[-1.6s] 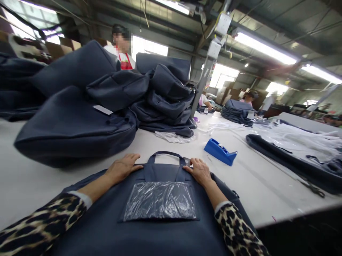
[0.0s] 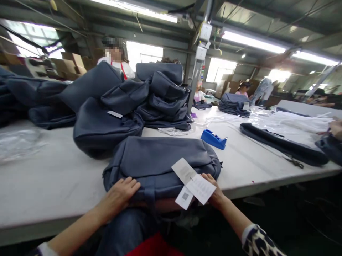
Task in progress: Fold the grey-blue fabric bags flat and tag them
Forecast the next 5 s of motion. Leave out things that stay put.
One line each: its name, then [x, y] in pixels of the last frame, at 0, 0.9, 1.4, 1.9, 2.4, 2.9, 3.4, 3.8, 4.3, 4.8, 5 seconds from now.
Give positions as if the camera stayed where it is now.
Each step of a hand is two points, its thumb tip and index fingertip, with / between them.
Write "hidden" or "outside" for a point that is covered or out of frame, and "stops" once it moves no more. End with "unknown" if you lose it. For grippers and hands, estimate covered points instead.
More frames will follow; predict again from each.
left hand: [138, 198]/[138, 192] [204, 175]/[204, 171] [218, 181]/[209, 174] [216, 185]/[209, 171] [209, 173]/[208, 169] [211, 181]/[212, 176] [209, 178]/[211, 173] [209, 176]/[211, 171] [213, 169]/[208, 164] [213, 171]/[212, 168] [213, 175]/[209, 171]
right hand: [196, 184]/[196, 186] [219, 184]/[218, 180] [220, 184]/[219, 177] [221, 184]/[218, 175] [210, 179]/[211, 169] [206, 181]/[204, 173] [219, 166]/[215, 156] [215, 162]/[209, 158] [216, 158]/[214, 159] [210, 169]/[212, 161] [209, 165]/[209, 162]

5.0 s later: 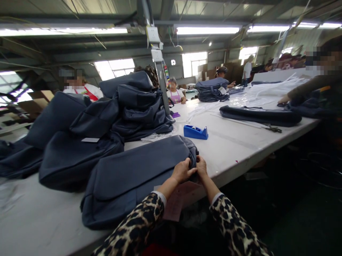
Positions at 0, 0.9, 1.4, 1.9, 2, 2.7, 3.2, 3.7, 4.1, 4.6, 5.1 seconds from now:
grey-blue fabric bag with hang tags: [138, 178] [141, 178] [159, 164] [139, 172] [130, 174] [117, 186] [115, 187] [117, 186] stops
left hand: [194, 170]/[191, 166] [188, 181]/[191, 171] [166, 190]/[169, 178] [143, 191]/[144, 185] [131, 193]/[131, 192] [85, 230]/[85, 227] [78, 230]/[91, 221] [73, 228]/[90, 217] [77, 228]/[89, 219] [76, 226]/[87, 218] [77, 227]/[93, 214]
right hand: [191, 160]/[192, 158] [191, 157]/[195, 150] [185, 167]/[182, 162] [139, 183]/[143, 176] [127, 194]/[133, 186] [90, 221]/[105, 215] [98, 220]/[106, 204] [98, 215]/[108, 205] [100, 213]/[109, 210] [104, 214]/[110, 205] [98, 215]/[107, 209]

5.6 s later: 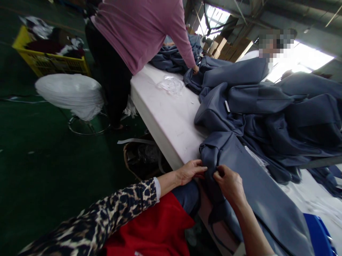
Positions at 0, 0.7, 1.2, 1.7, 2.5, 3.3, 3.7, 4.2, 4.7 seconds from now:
grey-blue fabric bag with hang tags: [252, 196] [253, 197] [254, 195] [254, 195] [255, 196] [258, 204] [262, 208] [262, 206] [259, 207]
left hand: [210, 170]/[209, 168] [219, 173]/[221, 165] [212, 156]/[214, 165] [216, 153]/[211, 156] [208, 167]/[213, 165] [213, 186]/[213, 186] [205, 158]/[208, 150] [207, 159]/[209, 152] [209, 160]/[207, 150]
right hand: [218, 172]/[217, 173] [226, 170]/[226, 169] [209, 174]/[213, 167] [206, 176]/[207, 166] [206, 187]/[210, 172] [216, 200]/[220, 190] [224, 208]/[223, 198] [224, 209]/[223, 198] [219, 207]/[219, 197]

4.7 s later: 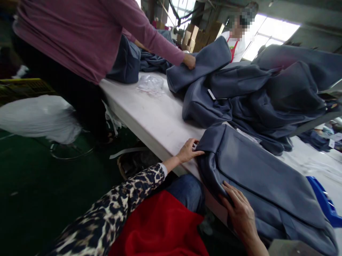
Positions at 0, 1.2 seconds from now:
left hand: [204, 152]/[200, 143] [226, 187]/[224, 186]
right hand: [223, 196]/[221, 186] [249, 217]/[248, 202]

